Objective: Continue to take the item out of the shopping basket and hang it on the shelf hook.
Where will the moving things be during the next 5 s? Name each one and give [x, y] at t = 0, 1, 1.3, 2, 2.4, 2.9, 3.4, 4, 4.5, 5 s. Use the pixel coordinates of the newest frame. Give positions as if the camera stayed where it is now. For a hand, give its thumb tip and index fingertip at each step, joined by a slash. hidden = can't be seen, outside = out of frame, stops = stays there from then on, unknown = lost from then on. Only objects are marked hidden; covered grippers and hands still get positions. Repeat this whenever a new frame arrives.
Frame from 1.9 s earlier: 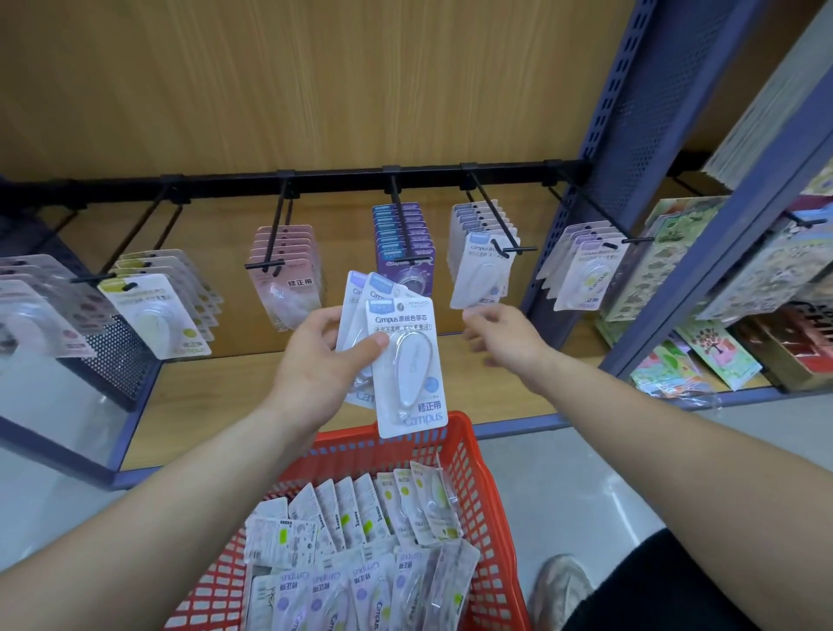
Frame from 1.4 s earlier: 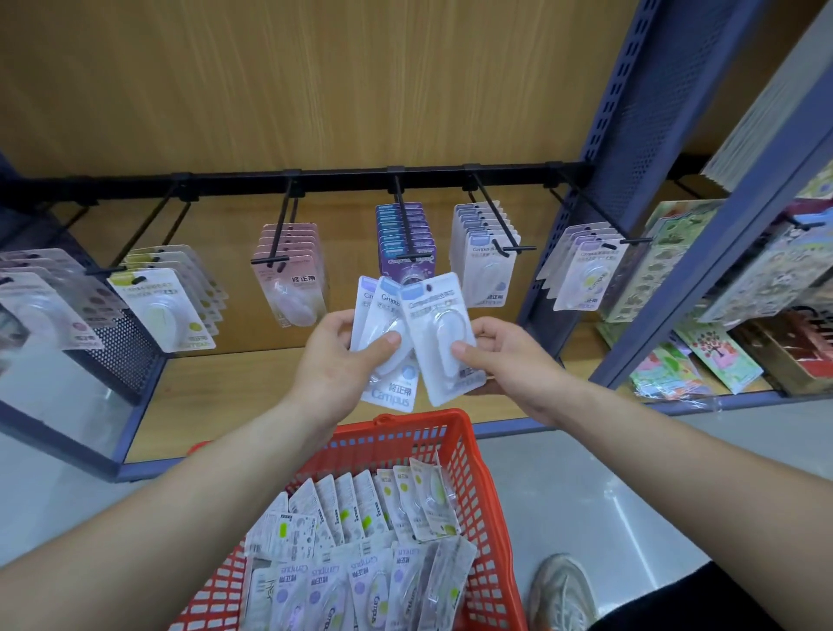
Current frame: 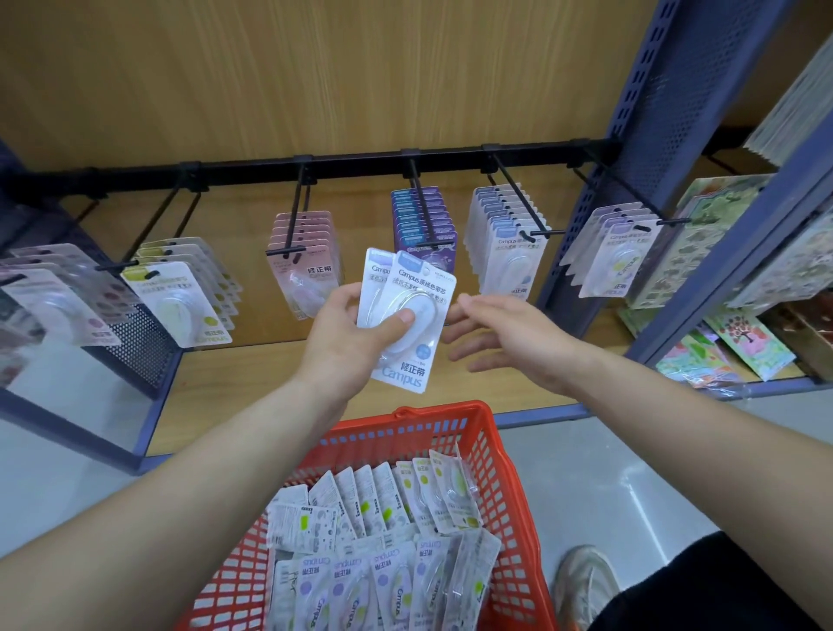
blue-label white correction tape pack: [413, 323] [525, 287] [524, 282] [512, 276] stops
purple-label correction tape pack: [374, 289] [409, 323] [410, 325] [488, 372] [607, 282] [612, 272] [593, 251] [611, 247] stops
left hand: [409, 313]/[383, 288] [410, 326]/[397, 302] [414, 328]/[400, 304] [498, 390]/[486, 365] [622, 281]/[615, 266] [627, 272]/[612, 261] [611, 260]/[582, 250] [392, 472]/[380, 450] [315, 594]/[302, 568] [348, 585]/[324, 554]
right hand: [453, 297]/[444, 319] [534, 288]/[540, 265] [536, 277]/[540, 253] [586, 329]/[598, 309] [656, 328]/[663, 311] [644, 332]/[649, 315] [626, 347]/[631, 324] [494, 430]/[500, 394] [411, 556]/[420, 521] [407, 542]/[404, 530]

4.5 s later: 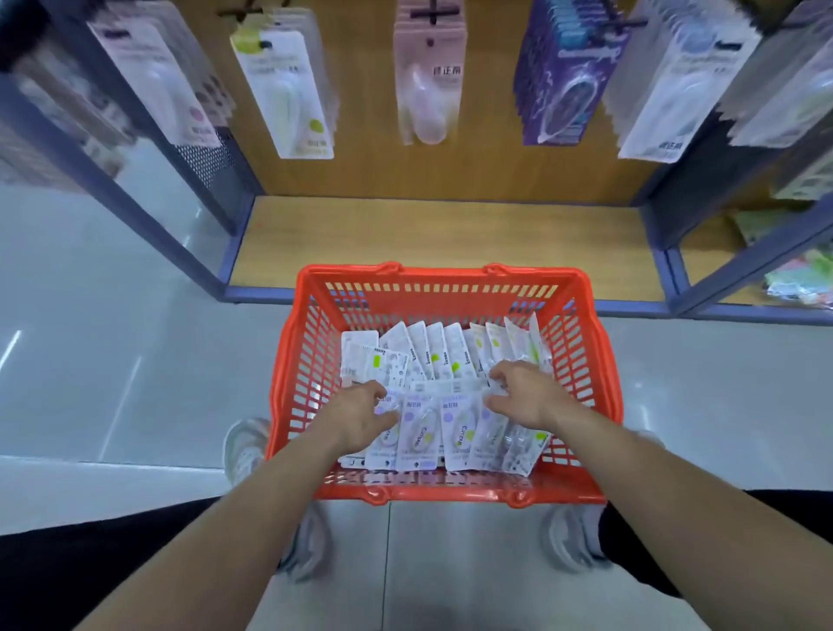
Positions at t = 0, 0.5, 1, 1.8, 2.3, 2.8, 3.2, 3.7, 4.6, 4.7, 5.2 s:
purple-label correction tape pack: [420, 429] [420, 429] [398, 390] [548, 336] [551, 338] [508, 358] [516, 371] [513, 378] [462, 358] [462, 359] [467, 352]
left hand: [396, 412]/[380, 393] [419, 416]/[394, 390] [377, 379]/[367, 368] [470, 413]/[458, 392] [474, 410]/[459, 386] [417, 372]/[414, 353] [418, 343]/[420, 325] [475, 333]/[440, 312] [454, 328]/[425, 310] [453, 329]/[425, 311] [465, 332]/[432, 307]
right hand: [486, 399]/[493, 375] [476, 391]/[473, 382] [432, 379]/[440, 360] [539, 332]/[550, 325] [542, 334]/[551, 326] [497, 352]/[494, 338] [516, 362]/[493, 334] [503, 356]/[488, 337] [473, 360]/[461, 324] [474, 358]/[462, 327] [478, 354]/[476, 323]

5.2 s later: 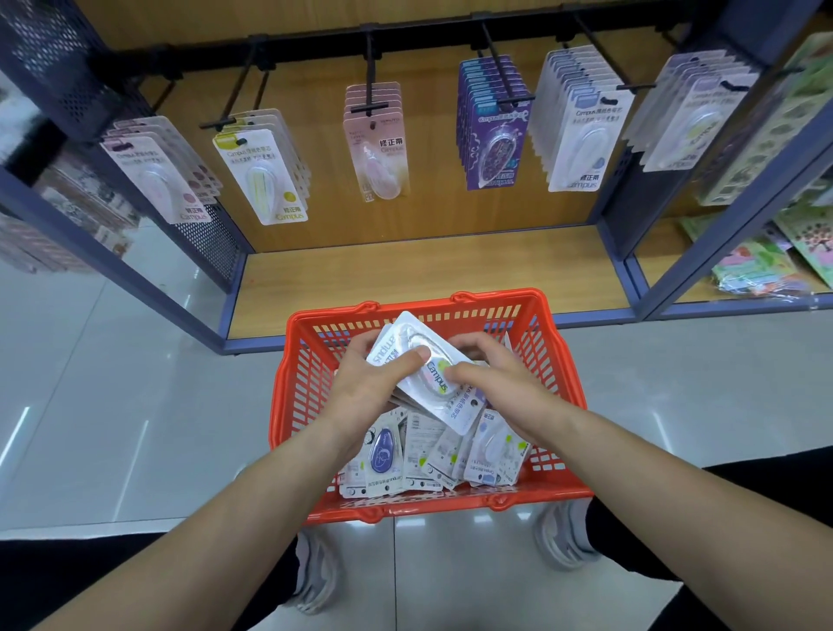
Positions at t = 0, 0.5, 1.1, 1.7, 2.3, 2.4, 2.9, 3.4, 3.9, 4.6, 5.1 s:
purple-label correction tape pack: [431, 371] [424, 346] [440, 362] [454, 321] [537, 266] [555, 256] [750, 173] [739, 138] [731, 142] [740, 112] [740, 112]
purple-label correction tape pack: hidden hidden hidden [420, 298] [470, 265] [484, 250] [613, 192] [632, 191] [620, 190] [622, 178] [688, 176]
left hand: [427, 353]/[400, 335] [410, 331]/[397, 322] [441, 382]/[430, 352] [460, 335]/[426, 304] [504, 269]/[478, 253] [516, 259]/[495, 239] [630, 205]/[595, 184] [646, 207]/[610, 187] [631, 204]/[603, 186] [638, 188]/[604, 172] [674, 191]/[675, 160]
right hand: [441, 371]/[439, 345] [429, 348]/[446, 334] [439, 334]/[473, 297] [471, 309]/[464, 312] [552, 252]/[556, 252] [567, 235]/[574, 233] [752, 159]/[761, 147] [748, 138]/[759, 114] [749, 140]/[753, 121] [678, 158]/[662, 174] [684, 158]/[697, 173]

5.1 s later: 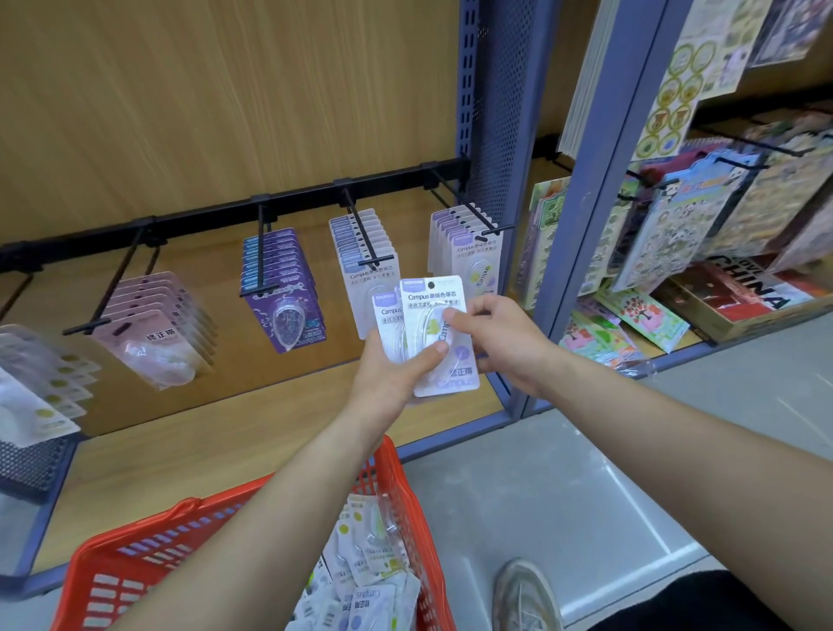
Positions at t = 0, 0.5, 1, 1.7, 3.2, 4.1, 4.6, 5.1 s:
purple-label correction tape pack: [439, 336] [490, 286] [478, 275] [491, 242] hidden hidden hidden hidden
purple-label correction tape pack: [389, 325] [404, 331] [405, 331] [466, 294] [454, 264] hidden hidden hidden
purple-label correction tape pack: hidden [430, 315] [470, 311] [524, 307] [483, 282] [489, 266] stops
left hand: [441, 345]/[434, 316] [416, 327]/[404, 312] [414, 331]/[386, 306] [463, 301]/[451, 285] [436, 308]/[429, 291] [267, 551]/[268, 537] outside/[251, 626] outside
right hand: [443, 311]/[459, 322] [503, 265]/[504, 270] [489, 264]/[506, 263] [533, 300]/[538, 292] [498, 267]/[498, 254] [369, 530]/[382, 512] [364, 619]/[374, 575] [366, 630]/[361, 585]

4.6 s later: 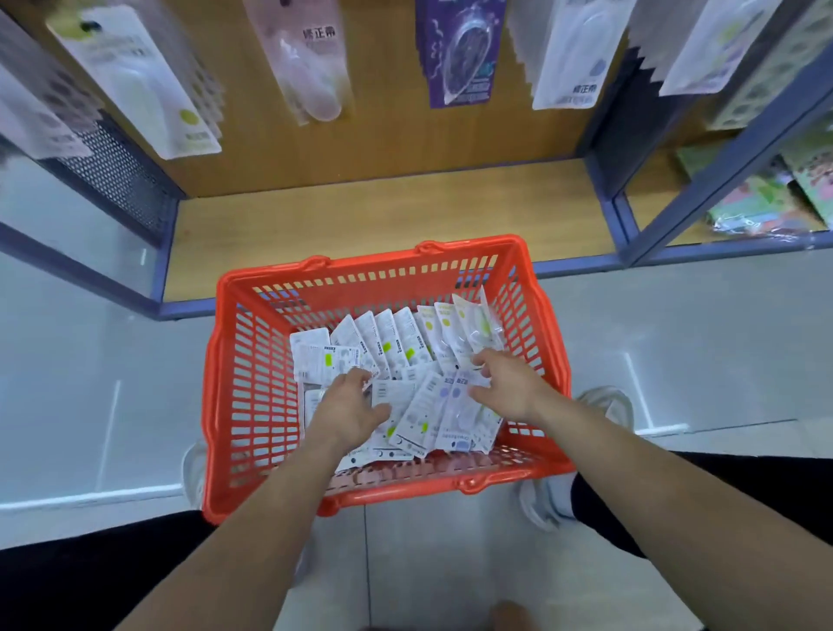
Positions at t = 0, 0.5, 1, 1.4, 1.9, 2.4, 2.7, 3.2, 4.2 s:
blue-label white correction tape pack: [461, 411] [452, 413] [462, 401] [435, 395] [350, 313] [374, 326] [384, 294] [399, 268] [395, 266]
purple-label correction tape pack: hidden hidden hidden hidden [292, 319] [310, 332] [321, 312] [326, 299] [336, 274]
dark blue correction tape pack: hidden hidden hidden hidden hidden hidden [296, 287] [320, 263] [297, 267]
left hand: [387, 406]/[366, 376] [420, 422]/[413, 404] [480, 423]/[441, 383] [443, 405]/[418, 369] [354, 330]/[333, 281] [363, 338]/[341, 280] [345, 292]/[340, 251] [333, 280]/[342, 229] [301, 240]/[301, 201]
right hand: [472, 390]/[478, 362] [465, 399]/[460, 368] [481, 394]/[463, 373] [463, 370]/[461, 354] [358, 293]/[349, 302] [382, 296]/[359, 311] [397, 264]/[377, 287] [395, 235]/[404, 250] [408, 233]/[385, 235]

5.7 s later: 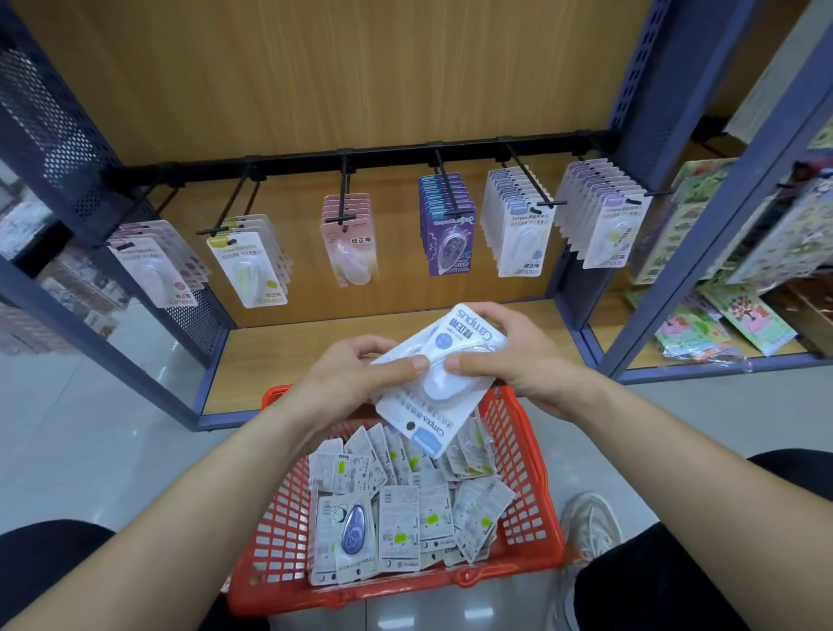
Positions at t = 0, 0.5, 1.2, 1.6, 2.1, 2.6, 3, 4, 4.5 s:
blue-label white correction tape pack: [440, 377] [423, 365] [456, 329] [504, 301] [537, 252] [530, 239] stops
purple-label correction tape pack: hidden hidden [411, 333] [426, 320] [433, 317] [462, 304] [579, 280] [619, 239] [627, 223]
dark blue correction tape pack: hidden hidden hidden [458, 305] [476, 302] [495, 300] [611, 269] [679, 282] [651, 277]
left hand: [427, 366]/[413, 359] [414, 331]/[376, 303] [446, 316]/[439, 298] [435, 316]/[426, 292] [441, 313]/[428, 288] [466, 298]/[463, 281] [576, 273]/[566, 270] [622, 231]/[606, 229] [604, 245]/[580, 238]
right hand: [443, 367]/[450, 316] [413, 379]/[422, 357] [467, 322]/[466, 322] [511, 297]/[511, 301] [545, 246]/[544, 249] [487, 283]/[484, 292] [596, 277]/[601, 270] [682, 273]/[686, 275] [651, 271]/[661, 270]

